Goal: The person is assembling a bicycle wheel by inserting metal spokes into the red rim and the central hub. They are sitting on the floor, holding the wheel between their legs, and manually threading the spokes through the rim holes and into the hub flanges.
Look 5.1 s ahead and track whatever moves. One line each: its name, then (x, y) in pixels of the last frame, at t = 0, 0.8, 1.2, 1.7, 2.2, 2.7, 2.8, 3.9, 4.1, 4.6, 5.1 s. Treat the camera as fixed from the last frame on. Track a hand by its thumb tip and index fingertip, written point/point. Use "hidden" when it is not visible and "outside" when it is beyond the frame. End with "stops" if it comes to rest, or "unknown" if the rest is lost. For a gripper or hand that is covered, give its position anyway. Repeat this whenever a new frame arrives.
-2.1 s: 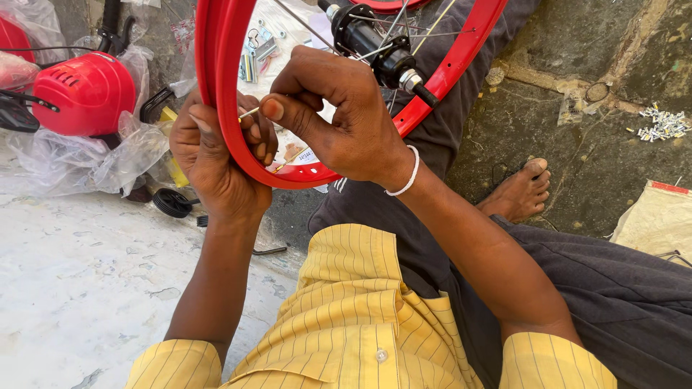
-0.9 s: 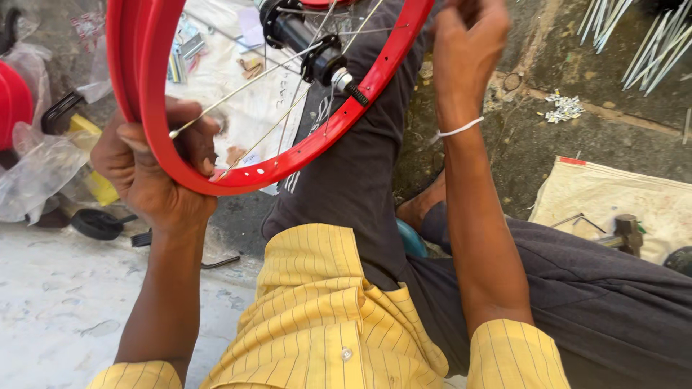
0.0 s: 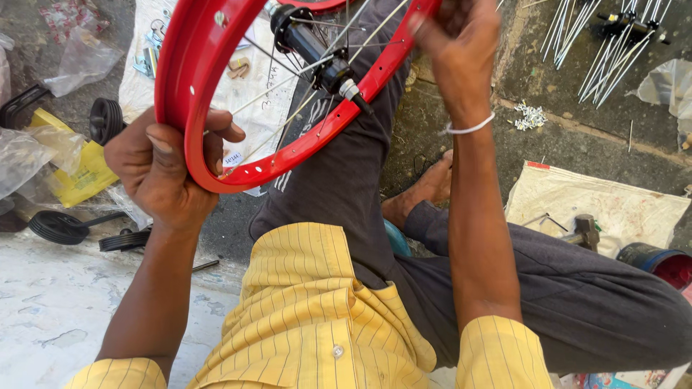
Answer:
red bicycle wheel with black hub and spokes: (301, 52) (303, 69) (299, 62) (319, 61) (327, 65) (331, 62) (331, 65) (413, 112) (384, 95) (377, 93) (402, 101)
left hand: (153, 143)/(216, 123) (168, 154)/(223, 125) (170, 140)/(193, 83) (209, 139)/(204, 76) (206, 141)/(202, 72) (210, 139)/(202, 72) (213, 138)/(205, 73) (451, 99)/(424, 85) (431, 104)/(401, 86) (360, 100)/(380, 26) (374, 146)/(386, 18)

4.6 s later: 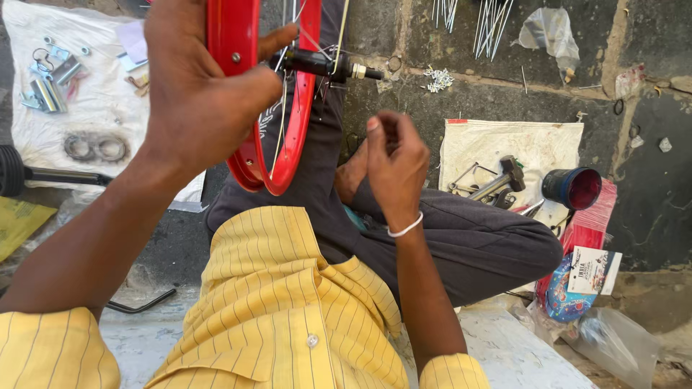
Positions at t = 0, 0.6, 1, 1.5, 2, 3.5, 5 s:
red bicycle wheel with black hub and spokes: (276, 59) (301, 64) (294, 73) (288, 61) (286, 57) (288, 55) (296, 64)
left hand: (264, 71)/outside (290, 116)/outside (291, 124)/(282, 56) (323, 109)/(288, 46) (318, 88)/(284, 31) (318, 90)/(287, 37) (306, 146)/(300, 60)
right hand: (372, 121)/(377, 118) (355, 119)/(355, 100) (356, 68)/(348, 54) (319, 135)/(319, 118) (331, 103)/(338, 110) (325, 101)/(336, 102) (301, 101)/(301, 73)

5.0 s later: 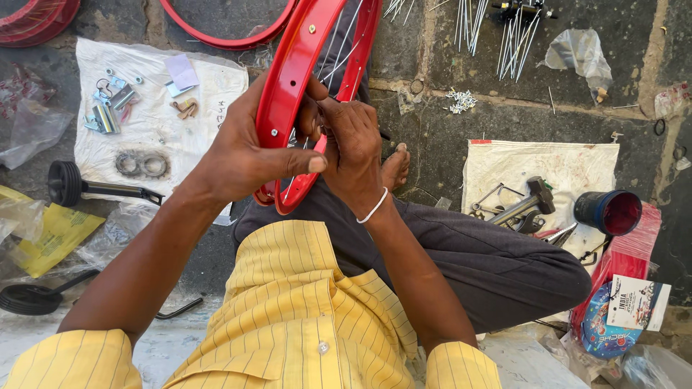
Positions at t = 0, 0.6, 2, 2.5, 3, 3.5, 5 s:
red bicycle wheel with black hub and spokes: (317, 92) (306, 70) (321, 105) (315, 97) (328, 108) (338, 109) (345, 117)
small silver spoke nipple: hidden hidden (333, 150) (303, 122) hidden hidden (283, 146)
left hand: (324, 167)/(320, 89) (304, 181)/(292, 116) (358, 215)/(353, 133) (324, 192)/(318, 114) (273, 94)/(278, 80) (251, 81)/(263, 106) (272, 123)/(297, 100)
right hand: (321, 124)/(321, 100) (456, 104)/(460, 96) (356, 156)/(361, 110) (346, 137)/(337, 126) (326, 136)/(323, 127) (328, 147)/(311, 122) (334, 160)/(324, 135)

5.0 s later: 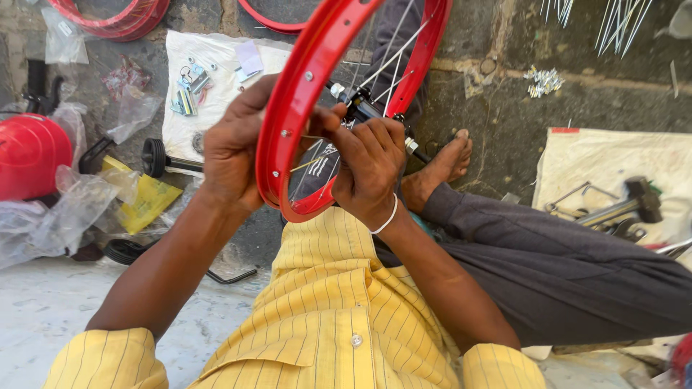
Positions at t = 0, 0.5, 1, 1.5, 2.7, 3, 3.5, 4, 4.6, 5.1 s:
red bicycle wheel with black hub and spokes: (355, 103) (333, 108) (338, 108) (346, 114) (339, 92) (341, 91) (350, 103) (356, 104) (346, 109) (352, 96)
small silver spoke nipple: (284, 133) (299, 151) (311, 155) (322, 159) hidden hidden hidden hidden hidden hidden
left hand: (265, 109)/(299, 83) (285, 137)/(300, 95) (295, 140)/(307, 107) (309, 138)/(317, 107) (263, 98)/(292, 88) (255, 101)/(289, 93) (254, 121)/(286, 109) (261, 133)/(291, 118) (249, 142)/(273, 128) (244, 105)/(278, 88)
right hand: (346, 149)/(333, 122) (336, 153)/(334, 131) (338, 153)/(338, 133) (342, 148)/(358, 119) (302, 162)/(293, 139) (334, 168)/(321, 144) (442, 38)/(450, 19) (435, 42)/(440, 24) (394, 112)/(396, 96) (399, 121)/(394, 112)

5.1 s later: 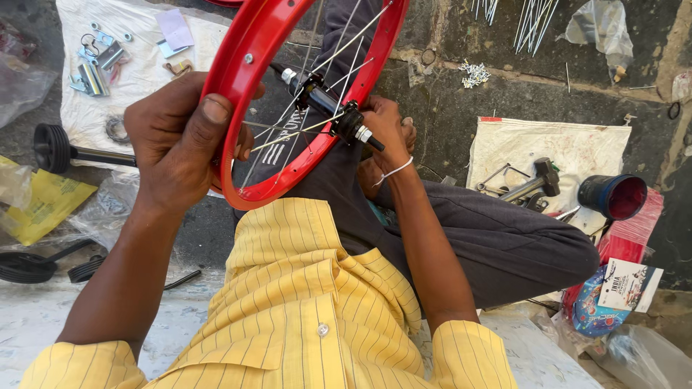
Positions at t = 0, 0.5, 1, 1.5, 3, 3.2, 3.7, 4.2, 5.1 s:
red bicycle wheel with black hub and spokes: (311, 92) (304, 102) (326, 90) (325, 88) (323, 93) (325, 85) (293, 46) (298, 70) (276, 17)
left hand: (208, 106)/(241, 85) (208, 147)/(240, 127) (240, 125)/(253, 96) (242, 133)/(264, 101) (245, 118)/(262, 81) (308, 188)/(290, 100) (295, 146)/(249, 105) (293, 156)/(276, 91) (291, 153)/(254, 83)
right hand: (354, 115)/(349, 106) (351, 118)/(350, 111) (278, 129)/(265, 123) (277, 141)/(256, 114) (275, 122)/(256, 129) (320, 120)/(314, 78) (358, 60)/(357, 43) (311, 108)/(316, 70) (456, 87)/(459, 84)

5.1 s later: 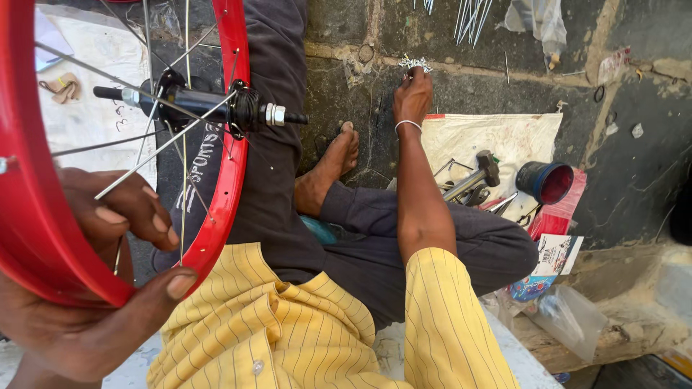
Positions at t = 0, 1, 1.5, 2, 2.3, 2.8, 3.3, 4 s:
red bicycle wheel with black hub and spokes: (135, 108) (218, 173) (178, 181) (100, 166) (123, 150) (122, 146) (127, 142) (87, 124)
small silver spoke nipple: hidden (244, 302) (225, 275) (22, 255) hidden hidden hidden hidden
left hand: (190, 267)/(114, 210) (295, 279)/(257, 233) (245, 304)/(235, 276) outside outside/(8, 182) outside/(12, 178) outside/(21, 175) outside
right hand: (407, 81)/(409, 77) (262, 287)/(252, 265) (236, 307)/(240, 282) (29, 253)/(32, 223) (44, 242)/(48, 217) (56, 238)/(43, 209) (66, 236)/(65, 209) (247, 163)/(255, 144)

